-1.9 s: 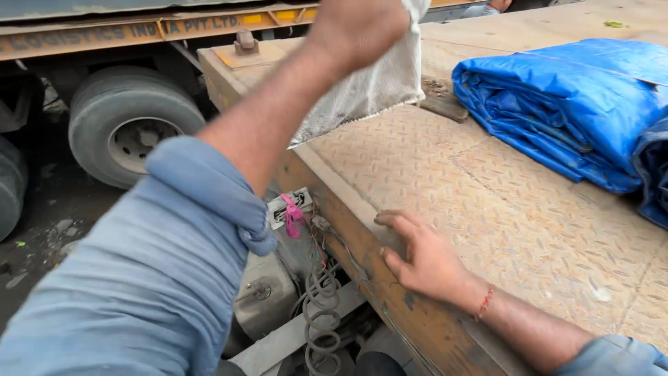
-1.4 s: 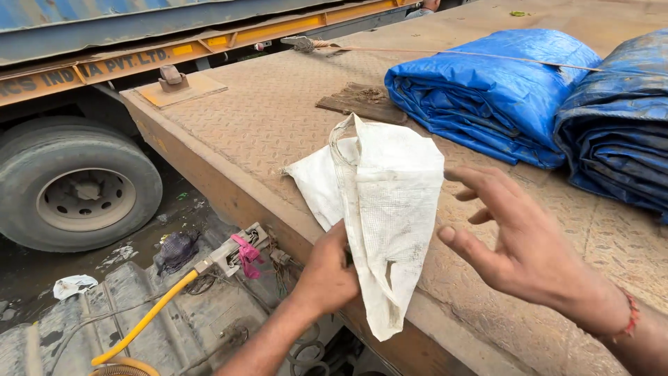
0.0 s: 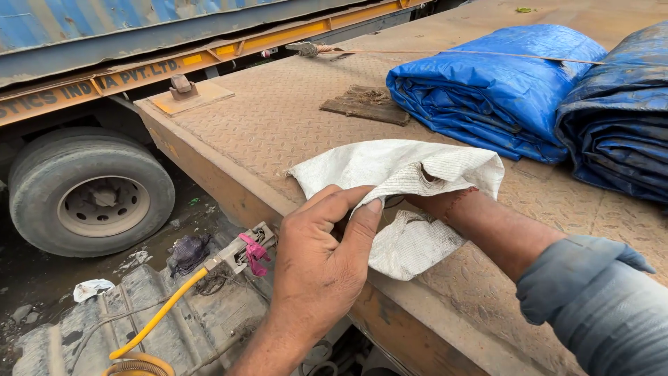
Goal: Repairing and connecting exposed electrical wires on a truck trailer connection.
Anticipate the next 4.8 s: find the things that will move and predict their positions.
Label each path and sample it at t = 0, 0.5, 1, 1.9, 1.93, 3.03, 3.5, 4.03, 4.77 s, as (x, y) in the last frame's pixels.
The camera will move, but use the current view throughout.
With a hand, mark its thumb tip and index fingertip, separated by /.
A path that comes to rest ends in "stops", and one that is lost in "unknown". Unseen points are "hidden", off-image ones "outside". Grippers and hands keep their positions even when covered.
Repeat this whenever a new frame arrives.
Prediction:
white woven sack: (397, 188) (421, 221) (445, 226) (374, 191) (374, 191) (384, 209) (398, 204) (431, 222) (412, 210)
small test bulb in black holder with blue and red leads: hidden hidden hidden hidden hidden hidden (450, 225) outside hidden
left hand: (379, 206)/(386, 193) (382, 232)/(381, 215) (397, 215)/(391, 201) (362, 205)/(359, 196) (362, 205)/(359, 196) (381, 222)/(380, 209) (388, 222)/(388, 210) (425, 237)/(408, 212) (424, 265)/(409, 232)

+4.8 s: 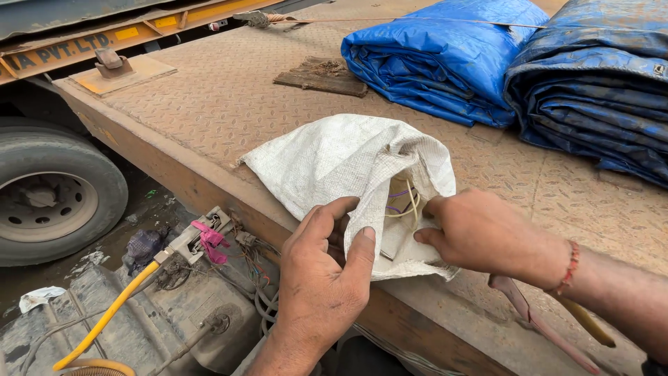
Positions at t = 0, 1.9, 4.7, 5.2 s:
white woven sack: (360, 183) (335, 139) (334, 151) (334, 151)
pliers with pink and yellow handles: (541, 310) hidden (308, 234) (363, 248)
cream-coloured wire: (409, 204) outside outside (288, 292)
left hand: (370, 233)/(356, 204) (327, 141)/(323, 130) (271, 260)/(301, 257) (283, 241)/(295, 241)
right hand: (424, 238)/(435, 219) outside (319, 255)/(327, 231) unknown

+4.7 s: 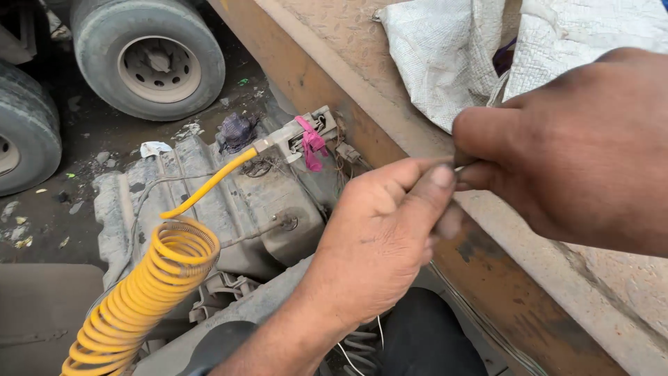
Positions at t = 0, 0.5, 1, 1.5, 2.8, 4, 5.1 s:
pliers with pink and yellow handles: (464, 159) (506, 169) (569, 186) outside (538, 247) outside hidden
cream-coloured wire: (374, 329) (415, 227) (421, 213) (394, 212) (359, 202) (381, 239) (462, 242)
left hand: (443, 177)/(467, 186) (415, 160)/(428, 165) (421, 145)/(433, 146) (395, 155)/(408, 154) (350, 146)/(361, 145) (391, 185)/(406, 185) (462, 227)/(471, 244)

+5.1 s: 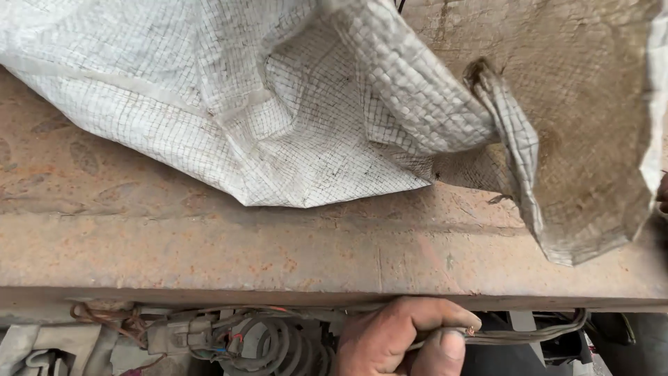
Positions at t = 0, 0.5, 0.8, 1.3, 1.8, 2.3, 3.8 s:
cream-coloured wire: (464, 332) (454, 317) outside outside outside outside outside
left hand: (453, 320)/(458, 313) (467, 326)/(457, 302) (416, 336)/(413, 316) outside outside outside/(392, 373) outside

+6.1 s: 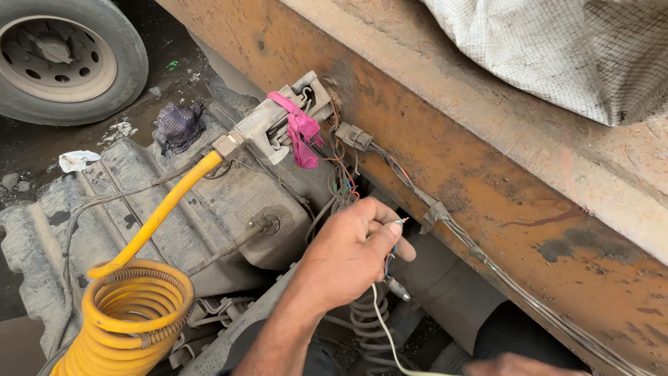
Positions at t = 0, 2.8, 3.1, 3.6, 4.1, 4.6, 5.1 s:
small test bulb in black holder with blue and red leads: (396, 287) (354, 266) hidden hidden hidden hidden hidden
cream-coloured wire: (384, 324) (428, 256) (397, 256) (372, 297) (357, 289) (348, 284) (346, 287)
left hand: (395, 226)/(397, 230) (345, 203)/(358, 207) (354, 201)/(354, 205) (355, 201)/(354, 195) (348, 192)/(345, 190) stops
right hand: outside/(467, 364) (629, 338)/(630, 341) (518, 299)/(521, 304) (366, 206)/(360, 202) (362, 199)/(361, 188) (355, 198)/(351, 194) (362, 206)/(352, 195)

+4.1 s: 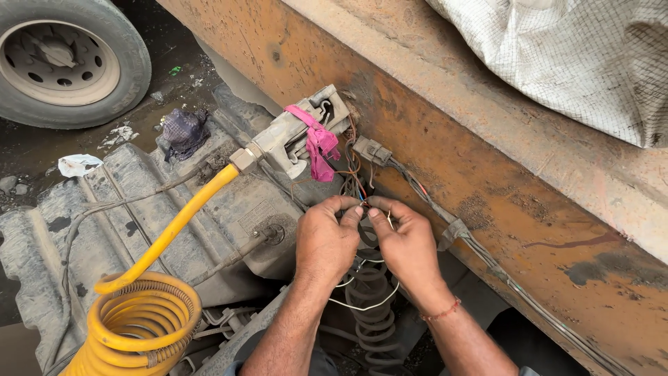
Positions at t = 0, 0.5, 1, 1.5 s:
cream-coloured wire: (367, 305) (358, 300) (356, 303) (427, 296)
right hand: (372, 213)/(370, 201) (365, 212)/(360, 207) (371, 220)/(361, 208) (629, 310)/(636, 299)

